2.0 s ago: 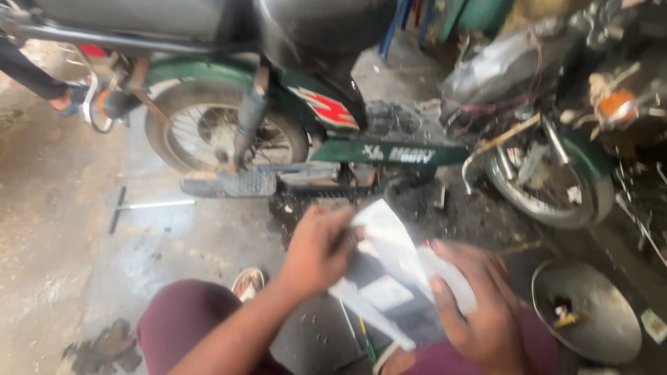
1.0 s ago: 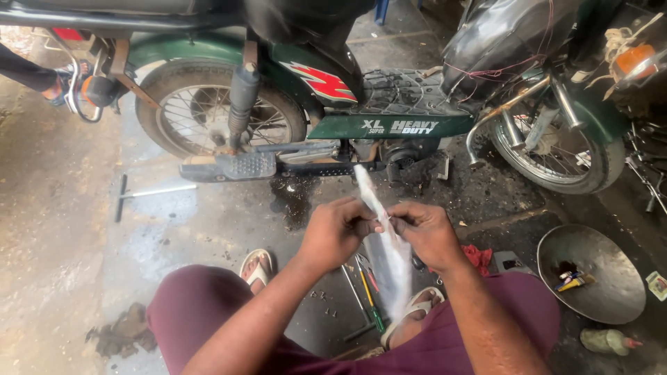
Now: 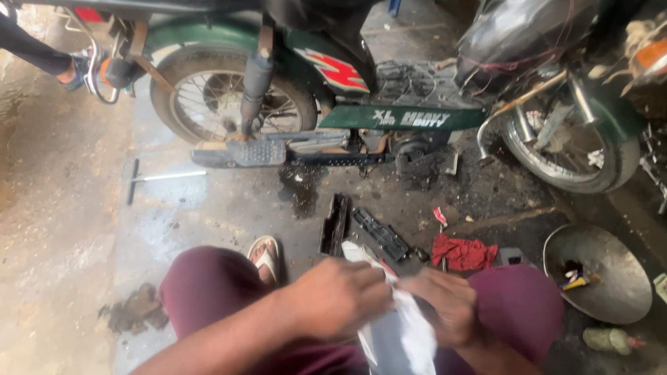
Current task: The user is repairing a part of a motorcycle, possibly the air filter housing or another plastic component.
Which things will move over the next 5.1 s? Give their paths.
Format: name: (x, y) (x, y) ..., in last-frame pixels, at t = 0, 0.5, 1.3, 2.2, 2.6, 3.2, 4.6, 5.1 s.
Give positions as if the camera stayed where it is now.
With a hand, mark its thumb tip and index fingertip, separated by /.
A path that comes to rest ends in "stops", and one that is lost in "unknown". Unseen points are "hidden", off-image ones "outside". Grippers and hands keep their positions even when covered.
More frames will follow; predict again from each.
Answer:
white plastic packet: (394, 323) (403, 266) (398, 224) (407, 287) (413, 287) (582, 312) hidden hidden
grey foam air filter: (388, 335) (379, 256) (395, 214) (470, 187) (442, 156) (439, 140) (517, 53) outside
grey filter housing tray: (336, 224) (336, 224) (336, 224) (336, 224) (336, 224) (336, 224) (336, 224) (285, 183)
left hand: (376, 303)/(369, 289) (361, 249)/(351, 241) (390, 223)/(379, 228) (397, 243)/(384, 177) (433, 222)/(429, 208) (427, 216)/(424, 197) (314, 221)/(319, 224) (274, 187)/(298, 176)
right hand: (397, 287)/(401, 268) (420, 249)/(448, 223) (407, 222)/(425, 198) (518, 175)/(544, 139) (427, 283)/(440, 244) (651, 354)/outside (458, 141)/(486, 100) (384, 32)/outside

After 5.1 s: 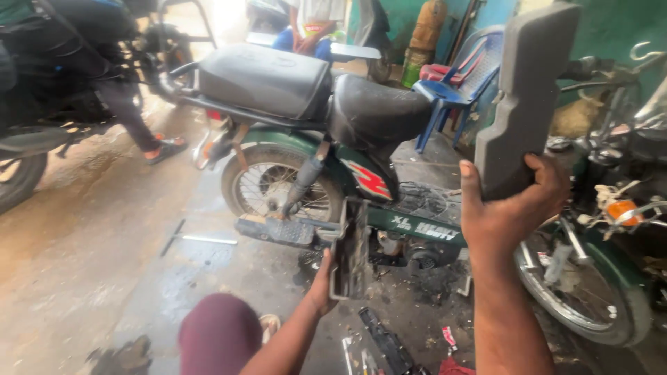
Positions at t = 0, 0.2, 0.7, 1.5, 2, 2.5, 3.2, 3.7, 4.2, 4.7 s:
grey foam air filter: (524, 102) (299, 228) (355, 251) (386, 260) (402, 275) (405, 300) (402, 286) (407, 287) (393, 266) (387, 246)
grey filter housing tray: (350, 250) (317, 278) (331, 256) (371, 253) (383, 265) (388, 278) (396, 264) (402, 263) (386, 252) (382, 237)
left hand: (331, 255)/(350, 254) (332, 252)/(346, 252) (363, 276)/(358, 238) (367, 294)/(377, 257) (389, 313)/(385, 266) (394, 325)/(388, 273) (387, 305)/(385, 259) (383, 320)/(387, 261) (353, 269)/(380, 253) (352, 262)/(375, 248)
right hand: (460, 168)/(527, 159) (340, 241)/(335, 215) (345, 311)/(371, 273) (377, 308)/(397, 280) (400, 285)/(407, 261) (394, 263)/(405, 240) (384, 299)/(409, 251) (389, 283)/(415, 237) (365, 299)/(398, 249) (360, 304)/(384, 256)

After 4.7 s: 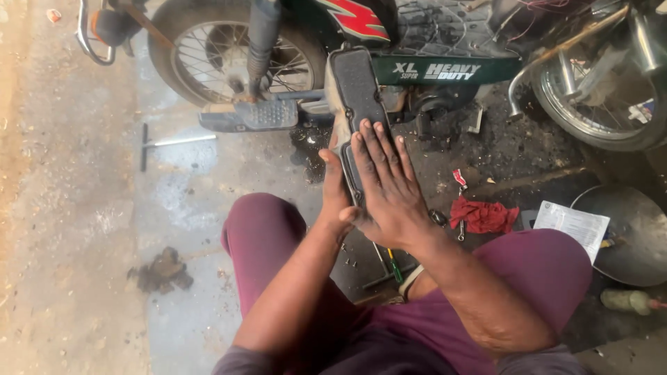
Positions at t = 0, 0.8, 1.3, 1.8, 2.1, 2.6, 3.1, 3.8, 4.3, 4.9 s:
grey foam air filter: (365, 120) (360, 138) (376, 179) (360, 148) (334, 143) (253, 168) (295, 153) (301, 142) (326, 202) (264, 179)
grey filter housing tray: (344, 130) (340, 149) (352, 160) (338, 146) (322, 149) (249, 172) (285, 156) (286, 147) (320, 203) (258, 182)
black filter housing cover: hidden hidden hidden hidden hidden (403, 200) (387, 188) (526, 18) (390, 135) (463, 170)
left hand: (323, 157)/(351, 123) (316, 172)/(346, 132) (335, 176)/(351, 130) (323, 167)/(340, 124) (298, 174)/(319, 151) (268, 184)/(286, 166) (300, 171)/(282, 158) (304, 165)/(276, 149) (276, 248)/(347, 176) (227, 228)/(296, 141)
right hand: (345, 210)/(363, 136) (342, 211)/(366, 133) (345, 171)/(372, 91) (338, 181)/(361, 104) (325, 204)/(345, 130) (376, 202)/(384, 179) (385, 213)/(402, 183) (585, 67)/(602, 27) (394, 218)/(445, 153) (469, 235)/(505, 169)

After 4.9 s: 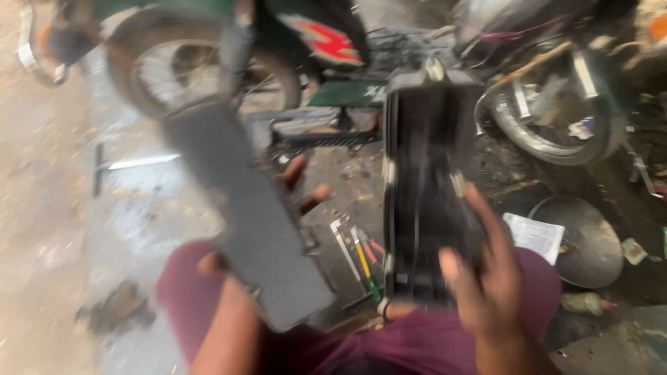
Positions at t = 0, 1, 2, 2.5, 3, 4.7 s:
grey filter housing tray: (242, 217) (312, 202) (318, 206) (309, 229) (306, 229) (233, 217)
black filter housing cover: (432, 193) (347, 197) (344, 201) (337, 224) (337, 226) (264, 181)
left hand: (215, 267)/(276, 172) (338, 237)/(302, 183) (337, 243)/(306, 186) (346, 261)/(311, 187) (344, 264)/(337, 213) (225, 189)/(157, 160)
right hand: (443, 254)/(469, 194) (358, 258)/(371, 210) (352, 263)/(367, 224) (326, 258)/(332, 174) (324, 259)/(323, 178) (362, 276)/(369, 265)

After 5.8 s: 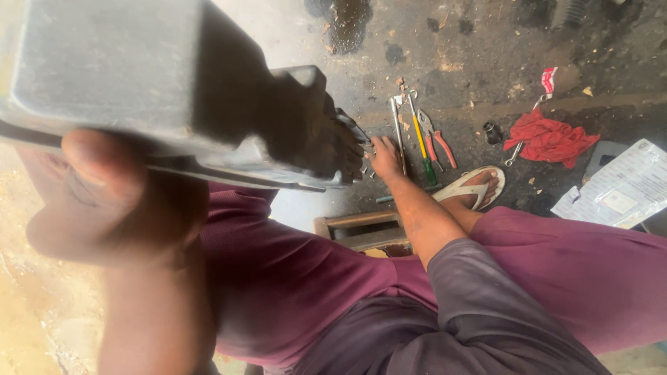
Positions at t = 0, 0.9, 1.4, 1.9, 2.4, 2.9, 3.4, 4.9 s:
grey filter housing tray: (167, 167) (104, 153) (92, 130) (137, 127) (209, 140) (142, 112) (173, 106) (273, 213)
black filter housing cover: (208, 99) (208, 104) (206, 86) (242, 99) (248, 93) (226, 93) (254, 95) (309, 223)
left hand: (89, 141)/(82, 62) (153, 147)/(131, 44) (157, 142)/(120, 24) (143, 123)/(116, 41) (163, 113)/(105, 8) (168, 103)/(111, 23) (188, 88)/(154, 23) (333, 221)/(366, 80)
right hand: (367, 155)/(371, 141) (363, 142)/(365, 142) (367, 136)/(367, 132) (381, 149)/(378, 143) (367, 160)/(375, 153) (389, 152)/(389, 149) (381, 171)/(390, 163) (377, 145)/(380, 112)

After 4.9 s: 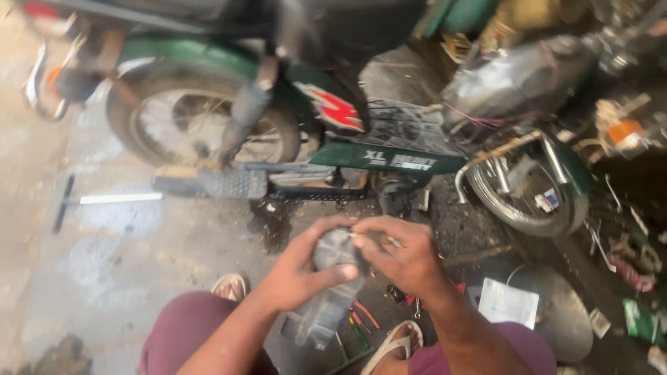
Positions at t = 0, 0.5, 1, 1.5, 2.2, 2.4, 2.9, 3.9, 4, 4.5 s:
grey filter housing tray: (316, 286) (314, 255) (311, 250) (313, 279) (321, 282) (319, 282) (320, 281) (312, 277) (317, 271) (314, 265)
black filter housing cover: (336, 286) (330, 252) (326, 245) (332, 285) (340, 291) (339, 289) (341, 289) (332, 272) (337, 267) (334, 258)
left hand: (351, 274)/(351, 222) (340, 273)/(338, 217) (334, 264)/(334, 209) (350, 274)/(350, 219) (356, 275)/(353, 222) (356, 274)/(353, 220) (357, 273)/(351, 220) (319, 223)/(307, 196) (319, 218)/(308, 193) (301, 217)/(288, 192)
right hand: (358, 246)/(357, 232) (365, 239)/(366, 229) (367, 235)/(369, 224) (355, 242)/(359, 228) (356, 242)/(361, 228) (359, 234)/(363, 224) (355, 242)/(360, 228) (386, 234)/(377, 227) (394, 238)/(381, 233) (401, 243)/(396, 233)

